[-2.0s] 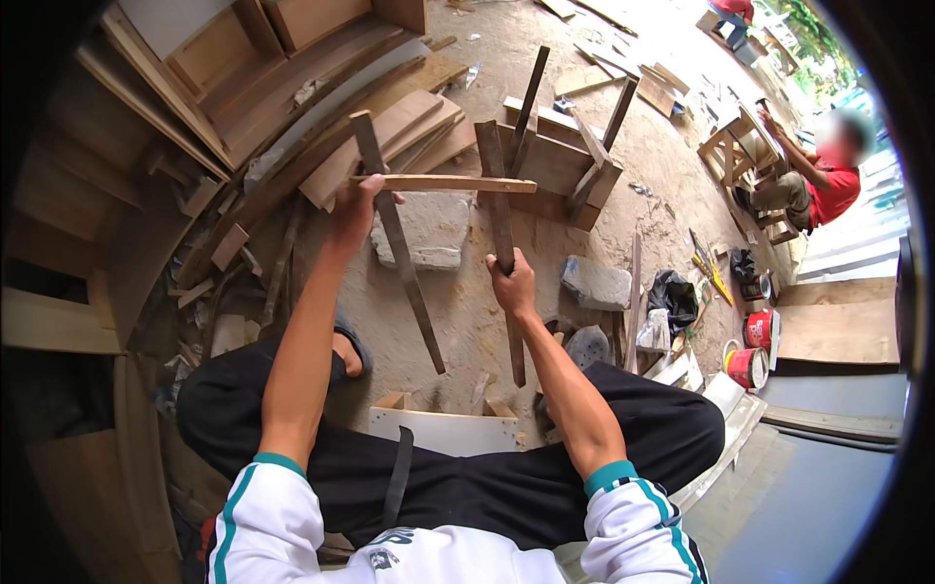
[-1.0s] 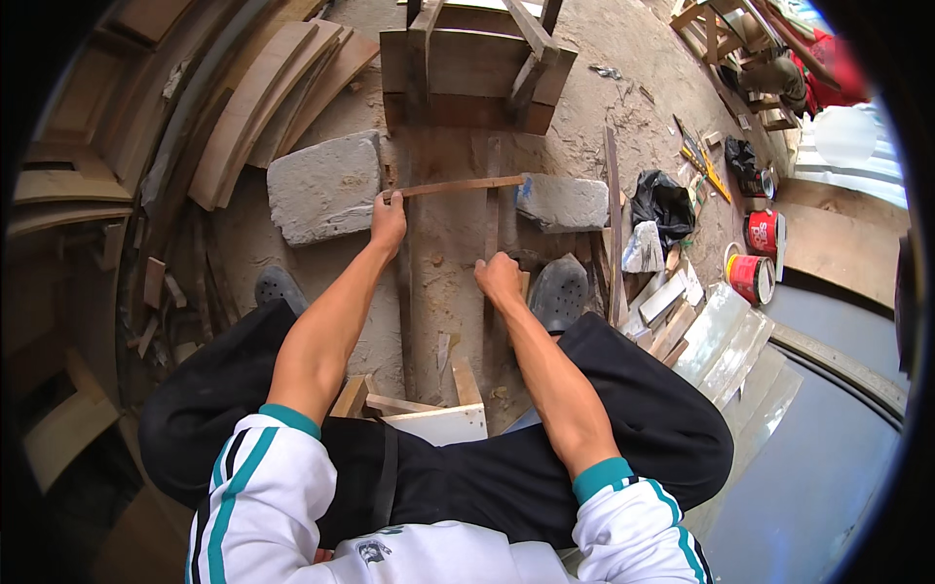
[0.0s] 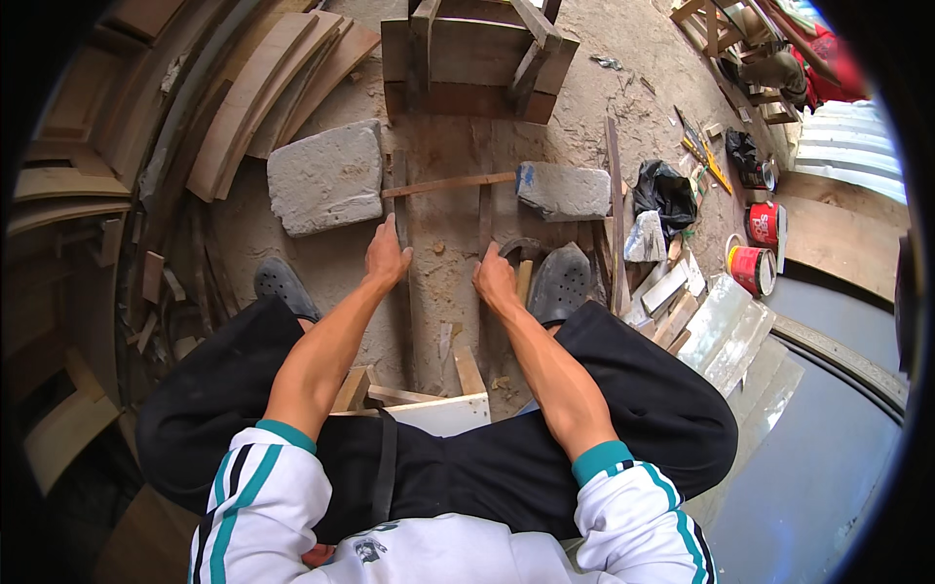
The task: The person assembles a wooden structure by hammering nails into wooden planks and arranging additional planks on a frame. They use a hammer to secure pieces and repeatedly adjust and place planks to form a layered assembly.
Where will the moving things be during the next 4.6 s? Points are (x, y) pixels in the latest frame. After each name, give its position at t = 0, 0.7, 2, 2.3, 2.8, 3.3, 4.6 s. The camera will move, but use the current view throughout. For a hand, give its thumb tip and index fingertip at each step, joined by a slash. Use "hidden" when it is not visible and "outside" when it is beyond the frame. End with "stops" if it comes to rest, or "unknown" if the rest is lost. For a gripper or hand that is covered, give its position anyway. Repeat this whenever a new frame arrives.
claw hammer with wooden handle: (523, 273) (523, 273) (462, 227) (438, 209) (445, 205) (431, 208) (436, 206)
left hand: (410, 251)/(390, 215) (409, 246)/(392, 212) (411, 281)/(400, 243) (412, 277)/(403, 245) (411, 275)/(406, 243) (409, 274)/(402, 242) (417, 282)/(399, 243)
right hand: (480, 267)/(493, 251) (483, 271)/(502, 241) (442, 231)/(453, 249) (423, 214)/(434, 218) (425, 208)/(438, 213) (422, 214)/(431, 225) (426, 216)/(435, 221)

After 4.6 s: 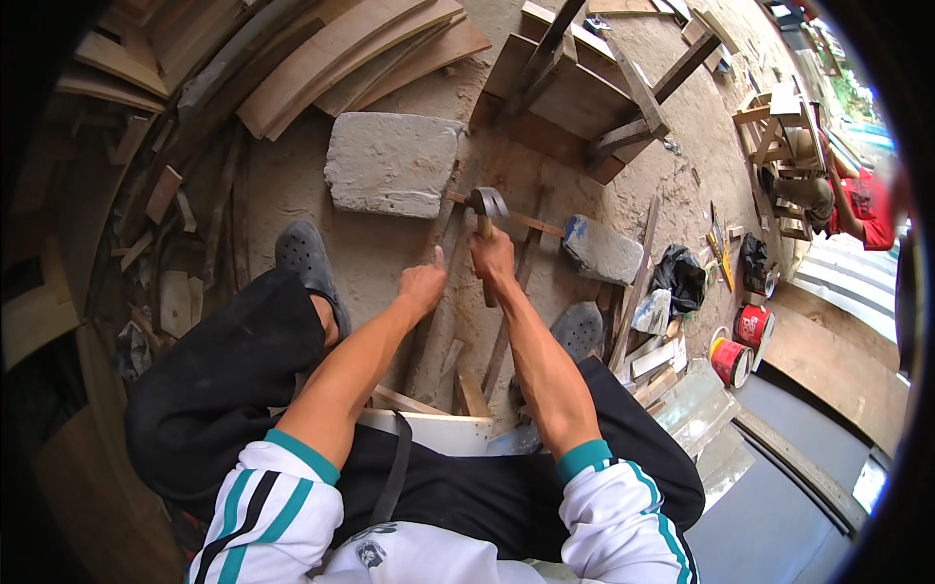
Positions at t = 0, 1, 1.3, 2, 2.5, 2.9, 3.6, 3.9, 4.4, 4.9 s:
H-shaped wooden leg frame: (500, 213) (496, 210) (491, 209) (496, 209) (499, 209) (499, 208) (499, 206) (495, 202) (492, 200) (504, 156)
claw hammer with wooden handle: (485, 226) (563, 253) (562, 245) (567, 248) (550, 251) (558, 244) (550, 304) (560, 311) (592, 322) (592, 322)
right hand: (475, 233)/(479, 240) (547, 254)/(544, 266) (548, 248)/(546, 260) (547, 246)/(545, 259) (543, 251)/(542, 264) (544, 248)/(541, 258) (534, 308)/(540, 312) (553, 318)/(556, 316) (523, 311)/(534, 299) (509, 287)/(527, 275)

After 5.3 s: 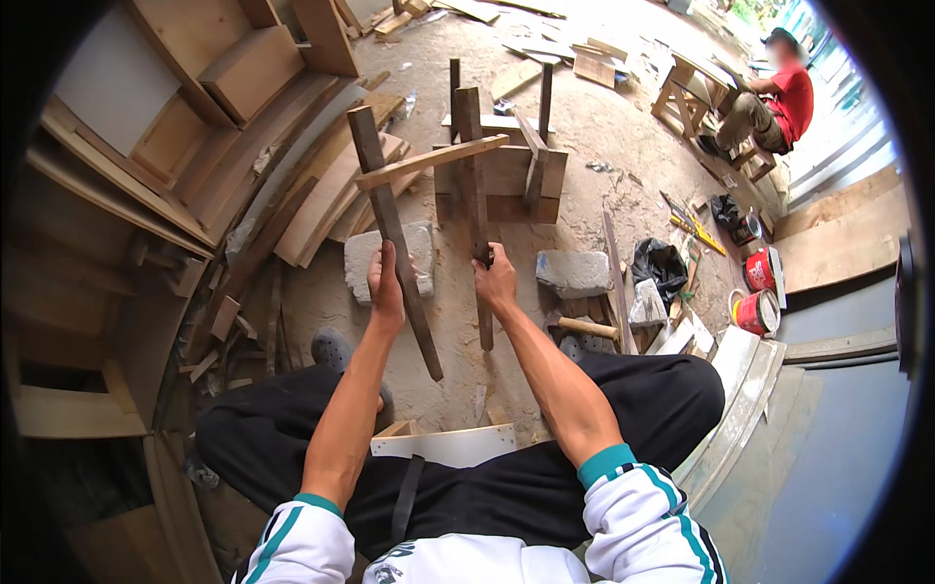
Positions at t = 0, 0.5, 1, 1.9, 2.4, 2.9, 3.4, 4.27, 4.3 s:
H-shaped wooden leg frame: (427, 161) (384, 223) (354, 261) (455, 196) (389, 167) (375, 220) (391, 234) (400, 239) (400, 239)
left hand: (389, 244)/(403, 248) (312, 305)/(379, 270) (322, 265)/(357, 245) (442, 269)/(431, 262) (389, 273)/(376, 277) (376, 306)/(359, 312) (397, 326)/(372, 310) (400, 335)/(376, 317) (401, 335)/(377, 318)
right hand: (476, 262)/(485, 247) (434, 269)/(433, 253) (412, 317)/(397, 295) (479, 284)/(487, 260) (461, 301)/(468, 282) (457, 323)/(464, 312) (461, 326)/(470, 318) (454, 332)/(465, 321) (454, 332)/(465, 321)

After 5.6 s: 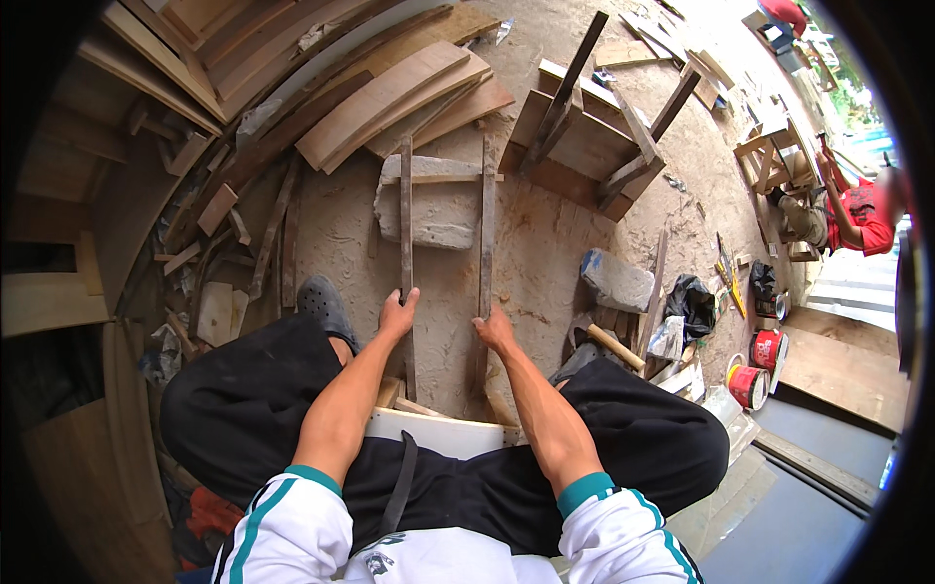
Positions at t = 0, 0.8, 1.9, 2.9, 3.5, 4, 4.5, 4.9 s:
left hand: (417, 289)/(398, 292) (416, 289)/(396, 293) (399, 306)/(402, 319) (406, 296)/(407, 306) (415, 334)/(398, 329) (419, 309)/(397, 307) (394, 205)/(371, 216) (395, 209)/(377, 217)
right hand: (474, 319)/(483, 304) (475, 319)/(488, 306) (490, 353)/(495, 346) (502, 348)/(509, 351) (476, 354)/(495, 347) (467, 326)/(489, 315) (470, 283)/(487, 271) (474, 289)/(486, 269)

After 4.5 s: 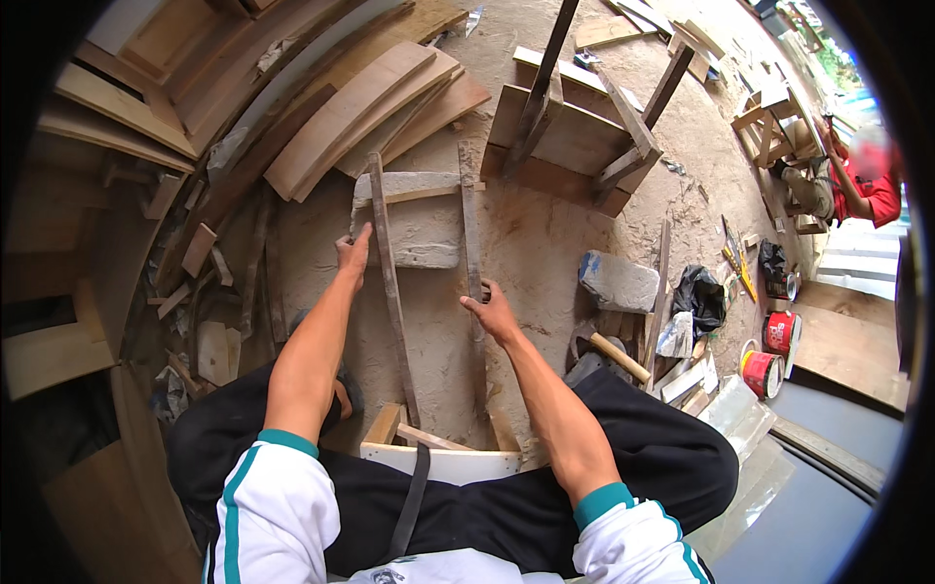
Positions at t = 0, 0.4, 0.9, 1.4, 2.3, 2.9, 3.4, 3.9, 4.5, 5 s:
H-shaped wooden leg frame: (424, 190) (428, 192) (443, 205) (453, 198) (443, 219) (447, 218) (445, 221) (447, 213) stops
large grey concrete block: (406, 220) (415, 222) (422, 231) (366, 232) (320, 241) (330, 236) stops
left hand: (372, 224)/(352, 236) (376, 225)/(360, 234) (390, 239)/(378, 252) (338, 230)/(311, 243) (283, 239)/(270, 244) (305, 242)/(271, 237) (418, 338)/(398, 316) (415, 331)/(397, 308) (414, 341)/(398, 308) (442, 310)/(437, 311)
right hand: (462, 299)/(479, 282) (467, 304)/(478, 280) (478, 316)/(487, 293) (484, 315)/(491, 295) (481, 324)/(497, 304) (480, 343)/(504, 298) (480, 342)/(499, 299) (479, 337)/(499, 294) (470, 342)/(488, 315) (467, 317)/(474, 318)

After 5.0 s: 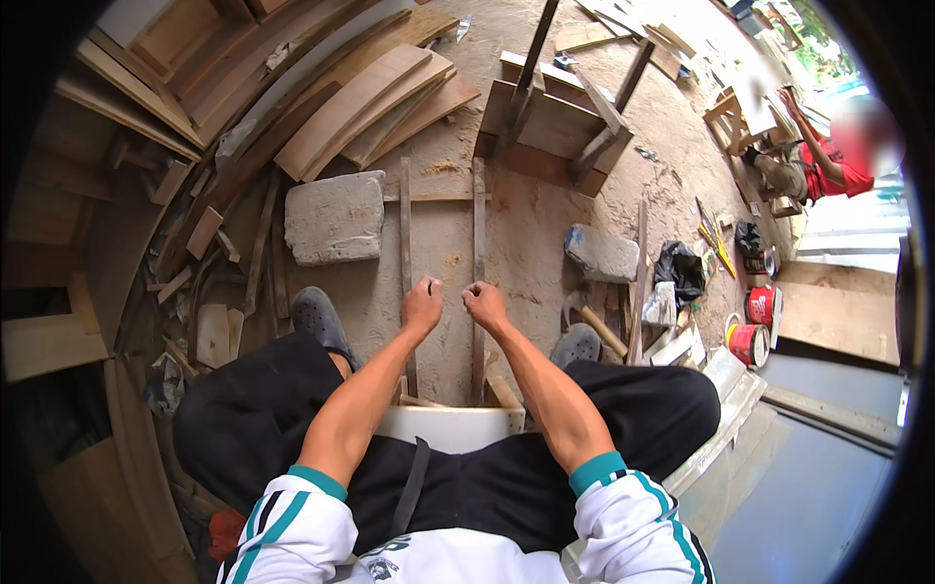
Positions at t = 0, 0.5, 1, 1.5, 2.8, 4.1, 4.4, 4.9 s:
white-topped wooden stool: (447, 426) (447, 426) (447, 426) (447, 426) (449, 461) (525, 506) stops
left hand: (440, 281)/(435, 284) (412, 252)/(407, 271) (140, 214)/(150, 241) (146, 180)/(162, 205) (435, 427)/(420, 384) (371, 422)/(359, 419) (387, 327)/(366, 305) (416, 295)/(395, 261)
right hand: (463, 290)/(468, 293) (487, 262)/(479, 280) (807, 130)/(777, 222) unknown

